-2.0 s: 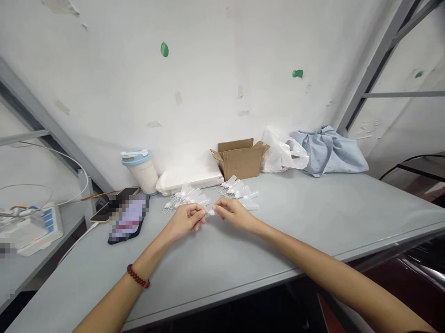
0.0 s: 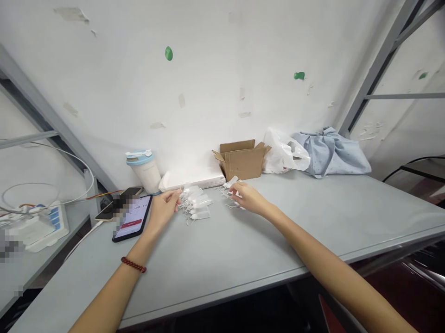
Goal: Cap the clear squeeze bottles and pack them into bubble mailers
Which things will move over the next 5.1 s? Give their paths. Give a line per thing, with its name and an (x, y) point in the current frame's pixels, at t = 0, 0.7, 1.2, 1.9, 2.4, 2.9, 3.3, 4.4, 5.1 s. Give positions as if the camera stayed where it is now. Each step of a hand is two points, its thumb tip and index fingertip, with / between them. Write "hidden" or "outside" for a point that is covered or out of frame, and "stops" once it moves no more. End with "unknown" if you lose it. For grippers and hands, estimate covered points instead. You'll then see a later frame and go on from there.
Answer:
small clear squeeze bottle with white cap: hidden (248, 206) (251, 212) (224, 201) (220, 205) (219, 208) (218, 209) (217, 218) (216, 213)
left hand: (183, 190)/(182, 198) (189, 192)/(189, 193) (195, 197)/(196, 198) (207, 205)/(210, 207) (210, 209)/(210, 215) (210, 210)/(212, 215) (210, 210)/(213, 215) (211, 219)/(214, 228) (208, 211)/(208, 217)
right hand: (233, 196)/(231, 194) (251, 210)/(252, 207) (257, 214)/(255, 212) (224, 202)/(224, 209) (221, 206)/(221, 213) (219, 209)/(219, 215) (219, 210)/(218, 216) (218, 219)/(216, 223) (215, 214)/(213, 218)

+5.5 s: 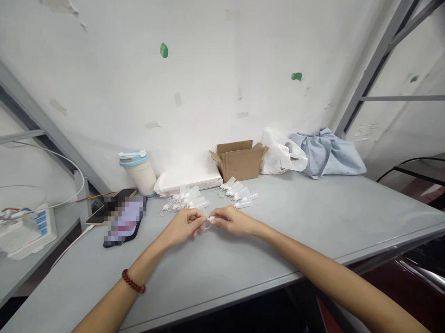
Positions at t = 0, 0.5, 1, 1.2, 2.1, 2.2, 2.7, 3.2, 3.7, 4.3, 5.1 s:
small clear squeeze bottle with white cap: (212, 219) (211, 214) (192, 199) (194, 202) hidden hidden hidden hidden hidden hidden hidden
small clear squeeze bottle with white cap: hidden hidden hidden hidden (227, 204) (222, 206) (220, 207) (217, 206) (215, 209) (215, 210) (218, 217)
left hand: (209, 218)/(205, 226) (206, 211)/(204, 219) (184, 196)/(183, 198) (188, 198)/(186, 200) (192, 204)/(195, 201) (202, 211)/(204, 207) (202, 210)/(204, 210) (206, 208)/(208, 211) (207, 210)/(209, 213) (206, 210)/(209, 213) (214, 220)/(213, 226)
right hand: (212, 222)/(209, 225) (211, 222)/(207, 219) (228, 197)/(225, 196) (236, 199)/(231, 198) (230, 209)/(226, 206) (224, 211)/(220, 207) (223, 212)/(220, 208) (221, 203)/(218, 205) (215, 203)/(218, 209) (216, 203)/(219, 211) (214, 210)/(217, 214)

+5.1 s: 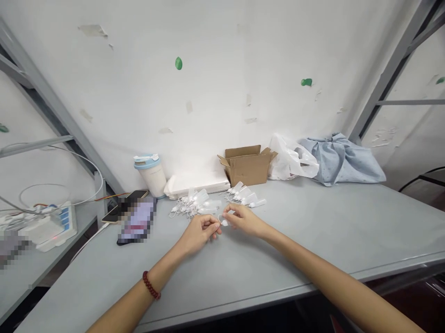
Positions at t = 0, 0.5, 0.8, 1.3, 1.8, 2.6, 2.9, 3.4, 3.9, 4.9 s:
small clear squeeze bottle with white cap: (225, 222) (222, 217) (223, 224) (205, 214) (206, 217) hidden hidden hidden hidden hidden
small clear squeeze bottle with white cap: (258, 203) (258, 203) (258, 203) (258, 203) (256, 202) (236, 212) (230, 207) (228, 207) (226, 209) (225, 210)
left hand: (222, 225)/(220, 231) (217, 218)/(217, 225) (219, 225)/(216, 233) (196, 210)/(191, 220) (193, 211)/(186, 224) (212, 214)/(213, 213) (215, 217)/(218, 221) stops
right hand: (222, 214)/(224, 219) (221, 209)/(224, 215) (220, 215)/(223, 219) (256, 197)/(254, 196) (262, 204)/(258, 202) (238, 213)/(236, 213) (234, 205)/(230, 207) (232, 204)/(230, 206) (231, 205)/(228, 208) (230, 207)/(227, 210)

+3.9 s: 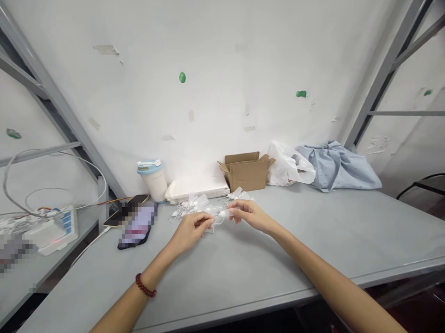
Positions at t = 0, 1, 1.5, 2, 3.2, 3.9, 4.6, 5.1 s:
small clear squeeze bottle with white cap: (225, 213) (225, 214) (224, 215) (221, 224) (206, 213) (207, 215) hidden hidden
small clear squeeze bottle with white cap: hidden hidden hidden hidden hidden (248, 208) (233, 220) (228, 218)
left hand: (214, 219)/(216, 225) (214, 218)/(216, 223) (215, 219)/(216, 226) (214, 225)/(215, 233) (197, 216)/(191, 225) (195, 210)/(189, 222) (212, 216)/(213, 210) (215, 219)/(216, 223)
right hand: (230, 210)/(227, 212) (229, 211)/(226, 214) (228, 213)/(226, 216) (223, 222)/(223, 226) (230, 215)/(230, 213) (252, 213)/(248, 207) (231, 220)/(232, 225) (230, 216)/(233, 225)

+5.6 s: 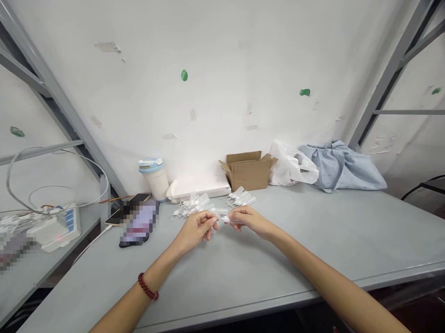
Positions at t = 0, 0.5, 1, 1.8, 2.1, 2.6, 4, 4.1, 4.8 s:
small clear squeeze bottle with white cap: (227, 219) (226, 222) (224, 223) (201, 202) (202, 201) (202, 201) hidden hidden hidden
small clear squeeze bottle with white cap: hidden hidden hidden hidden hidden (241, 203) (221, 218) (221, 218) (223, 222)
left hand: (220, 218)/(218, 225) (221, 221)/(218, 227) (221, 224)/(219, 230) (198, 206)/(196, 211) (195, 205)/(194, 205) (196, 206)/(196, 207) (214, 213)/(213, 223) (214, 213)/(213, 224) (217, 219)/(218, 229)
right hand: (229, 217)/(236, 227) (227, 219)/(233, 229) (224, 224)/(226, 231) (249, 200)/(245, 199) (255, 202)/(247, 198) (248, 206)/(237, 200) (224, 215)/(222, 226) (224, 216)/(221, 223) (222, 220)/(221, 230)

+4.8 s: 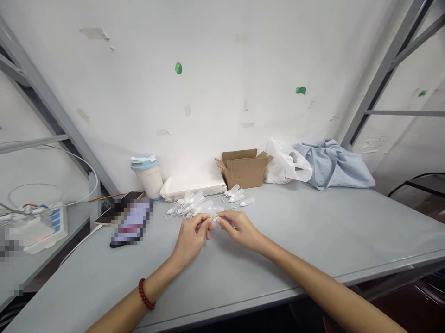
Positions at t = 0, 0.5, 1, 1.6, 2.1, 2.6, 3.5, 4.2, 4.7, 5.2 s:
small clear squeeze bottle with white cap: (218, 219) (196, 198) hidden hidden hidden hidden hidden hidden hidden hidden
small clear squeeze bottle with white cap: (248, 202) (246, 203) (245, 204) (227, 211) (226, 212) (224, 214) (224, 214) (223, 216) (221, 220) (220, 215)
left hand: (212, 217)/(213, 227) (186, 199)/(187, 203) (184, 198)/(185, 198) (208, 213)/(209, 208) (210, 215)/(213, 218) (210, 216)/(214, 219) (211, 216)/(215, 220) (211, 218)/(216, 224) (211, 222)/(215, 228) (208, 217)/(208, 219)
right hand: (217, 218)/(216, 227) (245, 202)/(234, 196) (248, 206)/(242, 204) (225, 211)/(221, 213) (224, 212)/(220, 212) (223, 213)/(218, 215) (223, 214)/(218, 214) (222, 217)/(218, 217) (219, 220)/(216, 220) (219, 218)/(216, 214)

